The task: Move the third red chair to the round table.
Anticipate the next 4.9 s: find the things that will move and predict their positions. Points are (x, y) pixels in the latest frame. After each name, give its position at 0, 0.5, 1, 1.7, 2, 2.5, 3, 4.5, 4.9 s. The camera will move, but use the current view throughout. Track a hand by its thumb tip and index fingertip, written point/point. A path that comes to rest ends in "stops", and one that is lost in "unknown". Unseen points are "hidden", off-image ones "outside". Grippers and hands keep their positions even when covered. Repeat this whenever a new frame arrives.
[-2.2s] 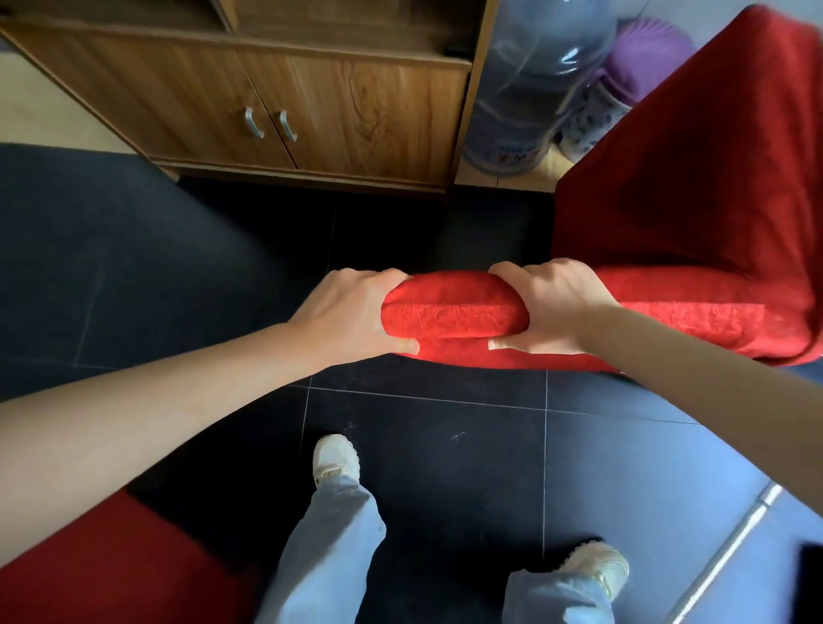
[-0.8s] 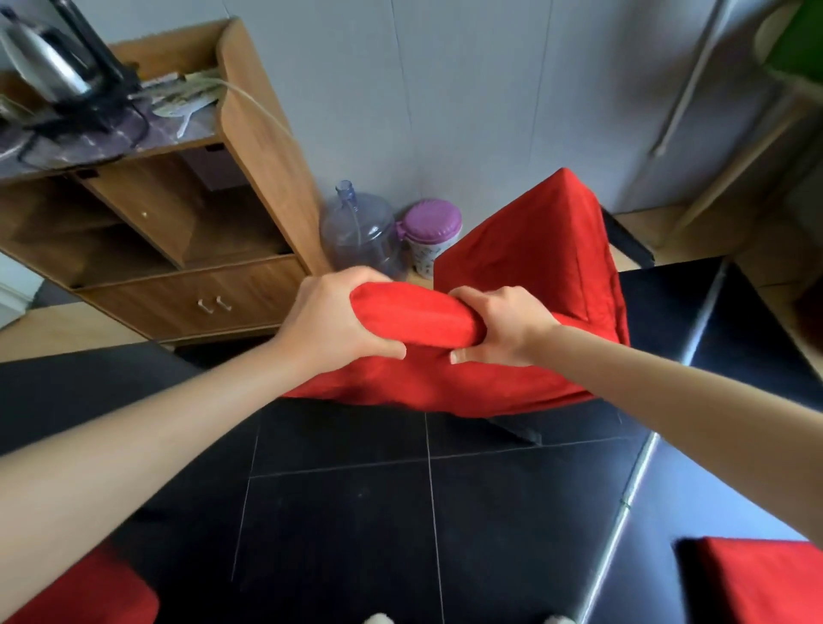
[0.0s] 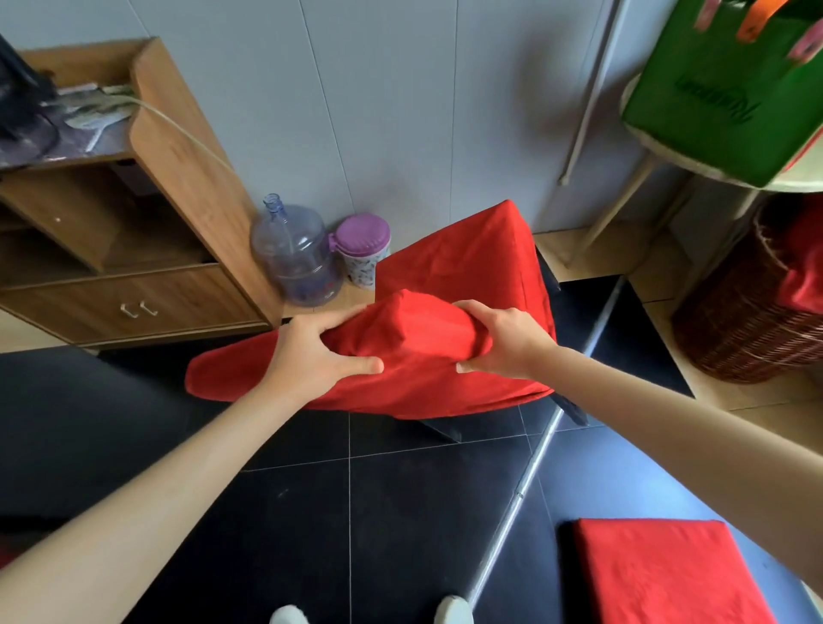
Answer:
red fabric-covered chair: (418, 328) (433, 313) (454, 311) (490, 324) (500, 328) (470, 307) (454, 308) (315, 342) (297, 344)
left hand: (381, 368)/(365, 302) (395, 385)/(372, 294) (435, 383)/(420, 316) (483, 379)/(473, 314) (496, 392)/(492, 329) (440, 375)/(466, 309) (402, 353)/(430, 308) (255, 339)/(297, 307) (238, 331)/(277, 306)
right hand: (453, 371)/(451, 305) (487, 377)/(476, 273) (549, 369)/(537, 283) (589, 414)/(598, 341) (599, 446)/(614, 368) (557, 418)/(581, 350) (529, 417)/(577, 357) (281, 452)/(358, 432) (249, 457)/(315, 446)

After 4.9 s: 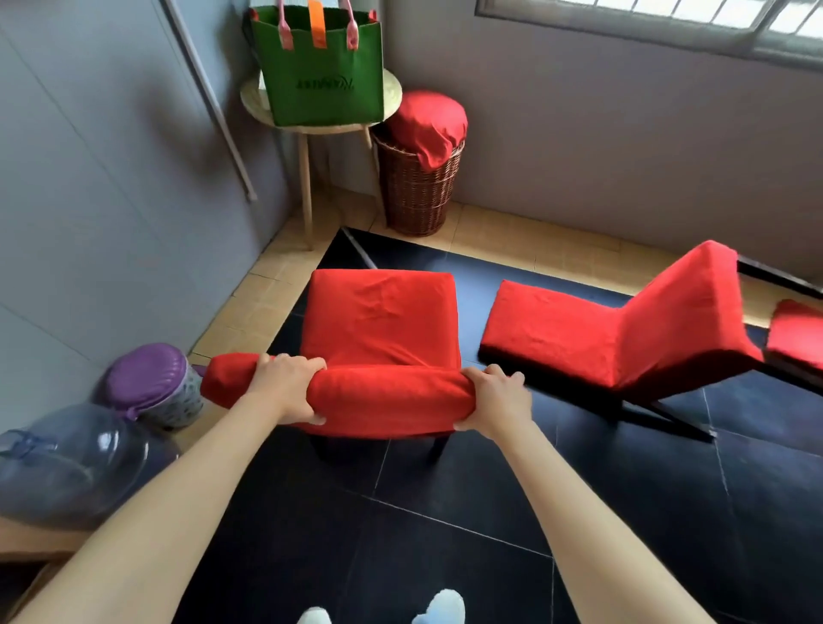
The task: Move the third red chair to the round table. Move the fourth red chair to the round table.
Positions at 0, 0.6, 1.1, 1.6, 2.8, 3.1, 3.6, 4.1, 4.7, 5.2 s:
red fabric-covered chair: (379, 363) (363, 382) (352, 368) stops
red fabric-covered chair: (624, 337) (624, 337) (624, 337) (624, 337) (624, 337) (624, 337) (624, 337) (624, 337) (609, 333) (605, 334)
left hand: (326, 420)/(321, 379) (319, 428)/(329, 367) (492, 420)/(500, 349) (586, 402)/(581, 341) (605, 282)/(591, 254) (598, 299)/(581, 274) (564, 333)/(542, 317) (540, 351)/(516, 338) (537, 351)/(511, 345) (536, 351)/(511, 344)
right hand: (453, 426)/(462, 376) (450, 467)/(481, 382) (566, 481)/(616, 394) (657, 454)/(693, 376) (660, 316)/(674, 288) (635, 333)/(647, 314) (583, 354)/(600, 345) (567, 361)/(597, 369) (569, 358)/(601, 374) (570, 361)/(600, 376)

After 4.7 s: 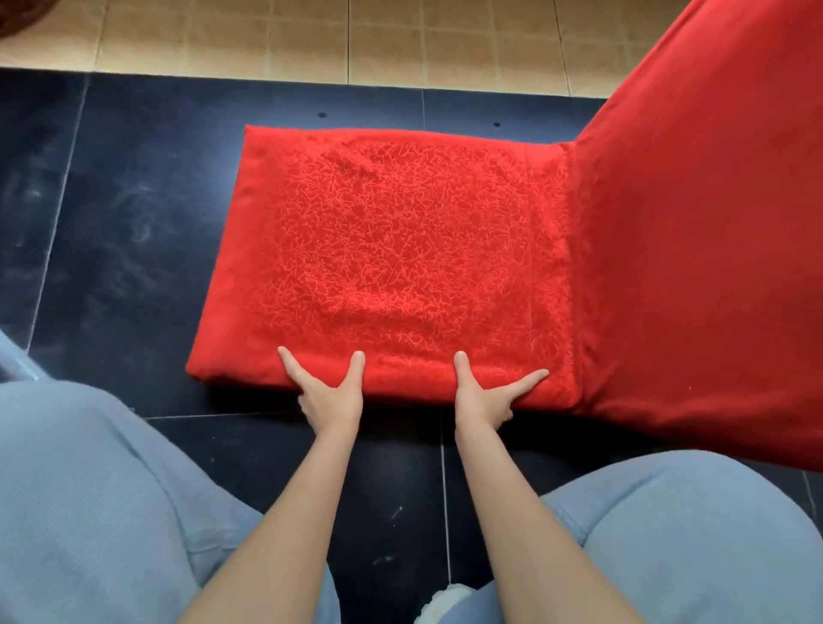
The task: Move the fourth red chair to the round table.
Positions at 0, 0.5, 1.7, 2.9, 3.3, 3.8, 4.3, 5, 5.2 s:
red fabric-covered chair: (566, 270) (558, 274) (604, 239) (657, 16) outside outside outside outside outside
left hand: (360, 351)/(279, 350) (359, 349)/(280, 347) (362, 321)/(257, 326) (369, 53)/(239, 52) outside outside outside outside outside
right hand: (454, 347)/(545, 370) (459, 351)/(542, 377) (501, 325)/(608, 340) (544, 66)/(680, 67) outside outside outside outside outside

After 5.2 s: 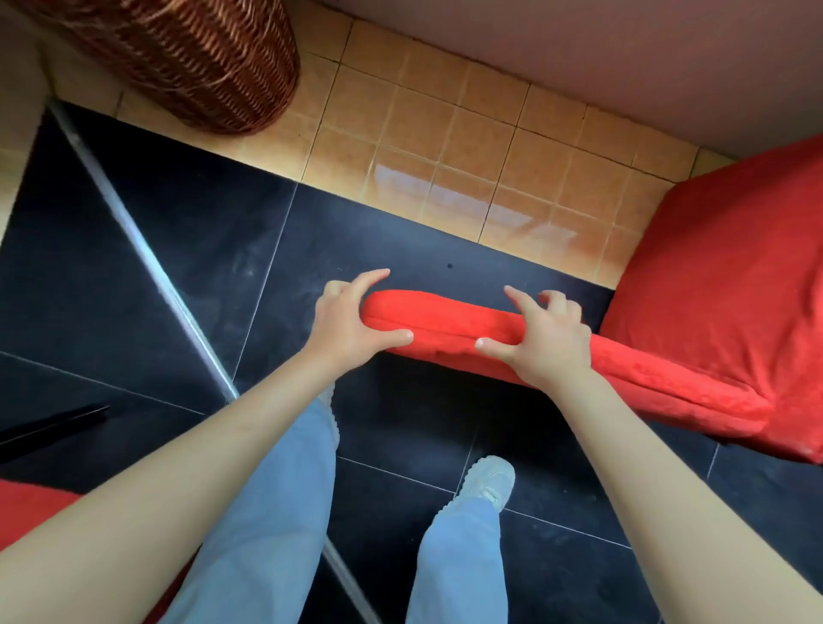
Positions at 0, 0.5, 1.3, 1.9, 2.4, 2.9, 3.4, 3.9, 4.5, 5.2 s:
red fabric-covered chair: (682, 341) (637, 334) (631, 338) (632, 341) (626, 338) (622, 344) (672, 348) outside outside hidden
left hand: (412, 334)/(389, 271) (409, 359)/(414, 289) (401, 362)/(412, 292) (397, 360)/(413, 280) (399, 358)/(413, 284) (400, 354)/(412, 286) (419, 349)/(427, 303) (482, 330)/(473, 281) outside unknown
right hand: (474, 337)/(509, 286) (442, 362)/(457, 298) (451, 370)/(459, 299) (452, 364)/(457, 299) (451, 359)/(459, 295) (456, 360)/(455, 294) (482, 356)/(481, 301) (568, 342)/(591, 310) outside outside

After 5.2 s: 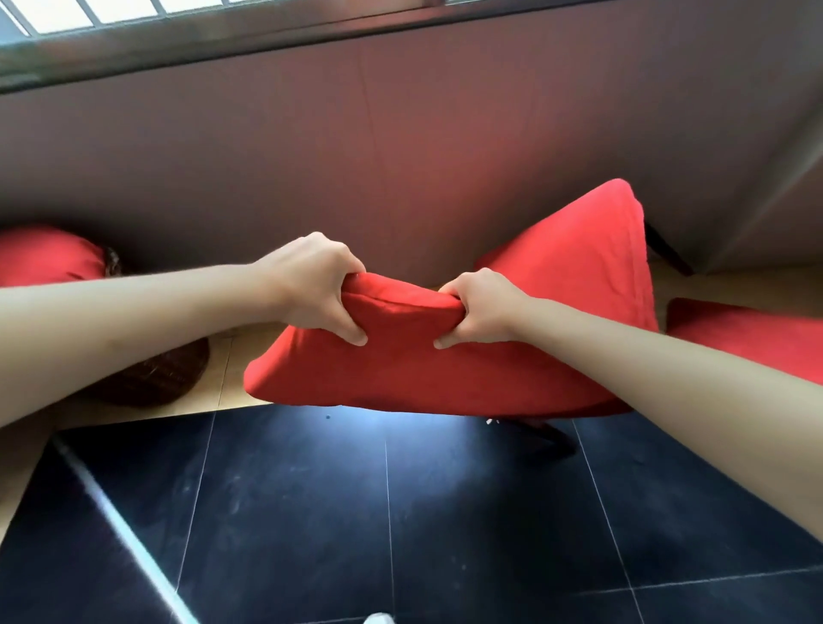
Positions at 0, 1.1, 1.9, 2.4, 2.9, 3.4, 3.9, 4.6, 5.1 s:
red fabric-covered chair: (508, 335) (728, 298) outside (821, 286) (699, 273) (643, 281) (702, 307) outside outside
left hand: (365, 339)/(342, 305) (633, 363)/(618, 190) (767, 360)/(681, 262) (629, 381)/(607, 272) (549, 347)/(542, 279) (500, 312)/(513, 253) (566, 311)/(589, 247) (701, 403)/(733, 322) (769, 508)/(819, 412)
right hand: (432, 344)/(437, 324) (721, 344)/(721, 306) outside outside outside (796, 341)/outside outside outside outside

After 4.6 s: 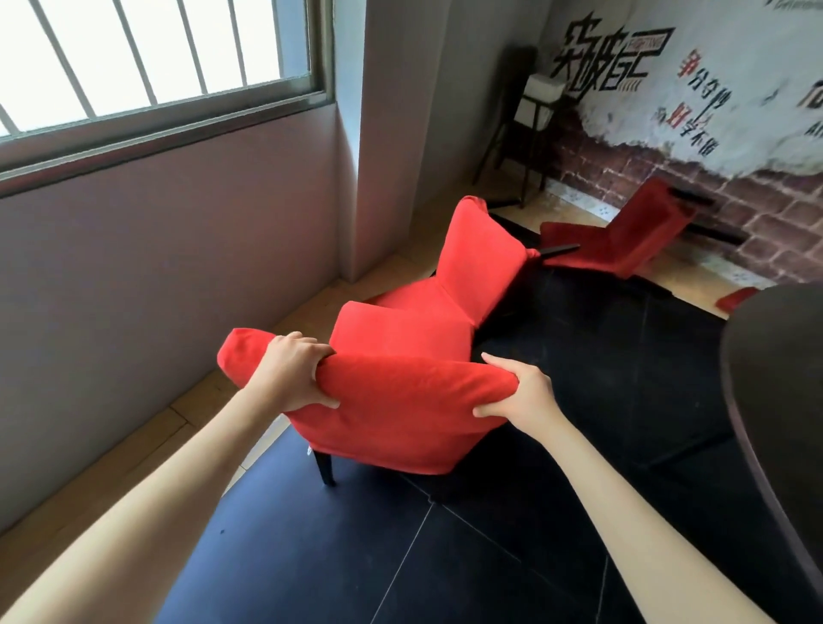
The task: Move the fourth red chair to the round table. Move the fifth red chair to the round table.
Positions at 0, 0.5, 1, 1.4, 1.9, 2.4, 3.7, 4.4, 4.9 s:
red fabric-covered chair: (392, 380) (408, 398) (416, 416) (410, 432) (391, 448) (372, 472) (367, 488) (343, 516) (343, 516)
left hand: (341, 411)/(335, 360) (385, 433)/(381, 378) (349, 452)/(364, 392) (320, 503)/(330, 445) (310, 602)/(309, 526) outside/(277, 593) outside/(315, 596) (566, 539)/(564, 493) (614, 454)/(595, 424)
right hand: (470, 421)/(481, 358) (513, 466)/(527, 404) (478, 524)/(512, 457) (467, 587)/(500, 510) outside/(509, 554) outside/(506, 603) outside/(547, 616) outside/(778, 577) (731, 480)/(736, 445)

